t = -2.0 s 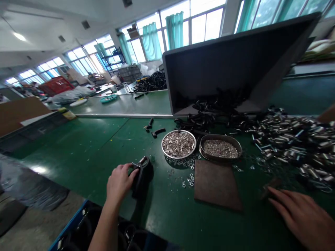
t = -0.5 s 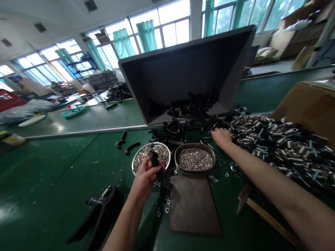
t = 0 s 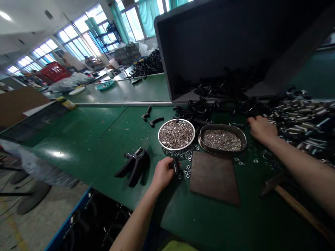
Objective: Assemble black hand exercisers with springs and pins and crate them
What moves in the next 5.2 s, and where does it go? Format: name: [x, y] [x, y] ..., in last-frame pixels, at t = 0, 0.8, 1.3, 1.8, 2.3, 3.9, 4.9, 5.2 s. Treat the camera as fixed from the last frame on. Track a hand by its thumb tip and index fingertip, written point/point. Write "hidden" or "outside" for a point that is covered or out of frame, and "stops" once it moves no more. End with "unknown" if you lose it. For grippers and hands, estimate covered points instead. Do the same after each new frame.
black exerciser handle with slotted head: [176, 167] [181, 179] [182, 196] [193, 204] [206, 212] [209, 199] [198, 199] [200, 202]
metal spring with adjusting screw: hidden [243, 159] [208, 201] [210, 193] [218, 196] [221, 191] [195, 176] [196, 180]
left hand: [178, 166]/[179, 166] [178, 182]/[181, 179] [202, 204]/[202, 197] [202, 202]/[204, 200] [224, 211]/[218, 204] [218, 196]/[215, 204] [198, 181]/[200, 187] [200, 187]/[202, 193]
right hand: [251, 125]/[249, 123] [241, 157]/[240, 156] [201, 204]/[203, 197] [205, 194]/[205, 187] [213, 199]/[209, 192] [235, 161]/[230, 163] [210, 195]/[208, 192] [210, 196]/[205, 187]

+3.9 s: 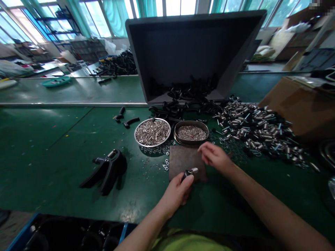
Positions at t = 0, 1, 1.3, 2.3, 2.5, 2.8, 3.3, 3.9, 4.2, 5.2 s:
black exerciser handle with slotted head: [185, 179] [177, 180] [178, 182] [189, 157] [185, 152] [173, 162] [180, 170] stops
metal spring with adjusting screw: [194, 170] [173, 162] [174, 165] [181, 144] [178, 140] [172, 149] [183, 159] hidden hidden [185, 160]
left hand: [191, 174]/[190, 182] [175, 166]/[177, 171] [178, 170]/[179, 174] [185, 148]/[188, 147] unknown
right hand: [202, 145]/[199, 148] [186, 173]/[184, 172] [185, 173]/[181, 170] [194, 154]/[191, 150] [188, 144]/[187, 148] [173, 146]/[175, 151] [160, 132]/[159, 133] [184, 158]/[180, 158] [180, 163]/[178, 162] [187, 130]/[189, 128]

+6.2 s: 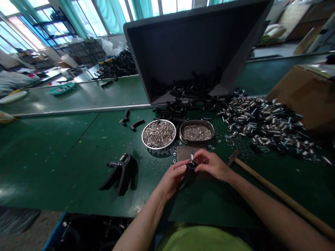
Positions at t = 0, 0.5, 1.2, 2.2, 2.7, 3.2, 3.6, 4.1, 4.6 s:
wooden-handled hammer: [272, 187] [272, 187] [231, 182] [242, 170] stops
black exerciser handle with slotted head: [187, 175] [192, 171] [192, 172] [204, 176] [205, 175] [206, 174] [206, 177] [202, 185] [196, 185]
metal spring with adjusting screw: [192, 158] [198, 162] hidden [207, 156] [208, 158] [209, 160] [208, 159] [198, 158] [194, 160]
black exerciser handle with hooked head: hidden hidden hidden hidden [132, 122] [144, 109] [154, 98] [184, 174] [182, 177]
left hand: [186, 165]/[190, 161] [198, 181]/[192, 164] [197, 181]/[190, 166] [172, 143]/[173, 139] [140, 123]/[132, 119] [151, 110]/[147, 111] [161, 101]/[158, 101] [202, 174]/[189, 162] [199, 173]/[187, 158]
right hand: [193, 165]/[193, 161] [218, 166]/[217, 161] [220, 172]/[210, 164] [203, 163]/[199, 161] unknown

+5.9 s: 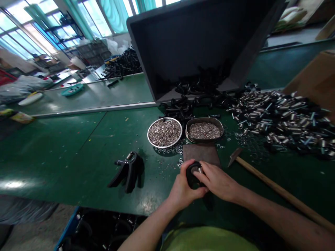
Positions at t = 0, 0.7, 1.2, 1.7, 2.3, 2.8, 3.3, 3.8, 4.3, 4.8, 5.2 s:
wooden-handled hammer: [275, 187] [275, 187] [275, 187] [275, 187] [275, 187] [275, 187] [275, 187] [249, 184] [247, 202] [268, 194] [237, 164]
black exerciser handle with slotted head: [207, 197] [203, 179] [203, 179] [203, 179] [202, 179] [202, 179] [203, 180] [203, 180] [201, 181] [200, 177] [193, 176]
metal spring with adjusting screw: [200, 170] [197, 159] [197, 159] [197, 159] [197, 159] [197, 159] [197, 159] [197, 159] [196, 160] [195, 157] [202, 160]
black exerciser handle with hooked head: [192, 181] [188, 174] [188, 174] [188, 174] [188, 168] [189, 168] [189, 170] [189, 169] [188, 171] [188, 168] [208, 176]
left hand: [208, 189]/[194, 160] [169, 137]/[169, 137] [167, 135]/[166, 137] [174, 139]/[173, 137] [194, 162]/[192, 165] [197, 165]/[196, 166] [194, 170]/[196, 166] [190, 176]/[196, 163] [189, 175]/[187, 164] [191, 173]/[193, 163] [213, 191]/[209, 176]
right hand: [195, 170]/[195, 172] [173, 134]/[174, 136] [172, 136]/[173, 137] [173, 132]/[175, 132] [196, 151]/[195, 150] [195, 149]/[192, 149] [211, 158]/[210, 153] [229, 161]/[221, 153] [233, 178]/[225, 172] [240, 178]/[234, 168] [206, 134]/[203, 131]

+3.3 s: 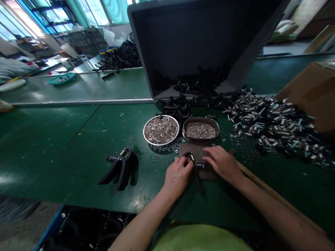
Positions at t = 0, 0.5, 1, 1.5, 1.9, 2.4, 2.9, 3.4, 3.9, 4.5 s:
wooden-handled hammer: [267, 188] [243, 183] [240, 200] [259, 193] [232, 163] [232, 163] [232, 163] [232, 163] [232, 163] hidden
black exerciser handle with slotted head: [198, 178] [197, 178] [195, 179] [195, 176] [188, 174] [188, 172] [188, 172] [188, 172] [188, 175] [188, 170]
black exerciser handle with hooked head: [184, 169] [184, 168] [183, 169] [183, 166] [203, 175] stops
left hand: [189, 168]/[192, 165] [185, 175]/[191, 162] [184, 173]/[183, 163] [186, 172]/[188, 162] [208, 190]/[204, 175] [193, 140]/[192, 139] [193, 130]/[192, 131] [196, 135]/[193, 135] [192, 162]/[190, 162] [197, 165]/[196, 165]
right hand: [206, 157]/[205, 152] [224, 161]/[216, 153] [227, 177]/[219, 171] [233, 178]/[227, 167] [203, 134]/[200, 131] [202, 129]/[203, 130] [208, 137]/[206, 136] [203, 155]/[202, 156] [200, 155]/[200, 156] [199, 155]/[199, 155]

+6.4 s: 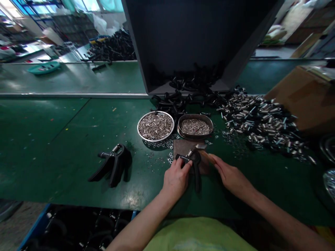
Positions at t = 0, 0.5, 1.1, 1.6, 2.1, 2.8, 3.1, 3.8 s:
wooden-handled hammer: [230, 178] [237, 186] [242, 170] [250, 177] stops
black exerciser handle with slotted head: [183, 165] [183, 165] [108, 158] [106, 161] [98, 167] stops
metal spring with adjusting screw: [190, 153] [191, 152] [117, 143] [113, 144] stops
black exerciser handle with hooked head: [197, 172] [197, 171] [119, 164] [125, 163] [114, 164] stops
black exerciser handle with slotted head: hidden hidden hidden hidden hidden [152, 150] [170, 162] [162, 161]
metal spring with adjusting screw: hidden hidden hidden hidden hidden [242, 123] [234, 130] [206, 161]
left hand: [187, 170]/[191, 162] [186, 169]/[184, 165] [112, 156]/[110, 156] [125, 153]/[120, 149] [175, 146]/[175, 138] [162, 152]/[158, 151] [165, 162]/[169, 161] [168, 163]/[169, 157]
right hand: [220, 164]/[212, 152] [222, 176]/[213, 166] [231, 159]/[225, 154] [201, 107]/[200, 105] [201, 109]/[199, 100] [244, 124]/[241, 127] [233, 125]/[234, 128] [202, 162]/[202, 160]

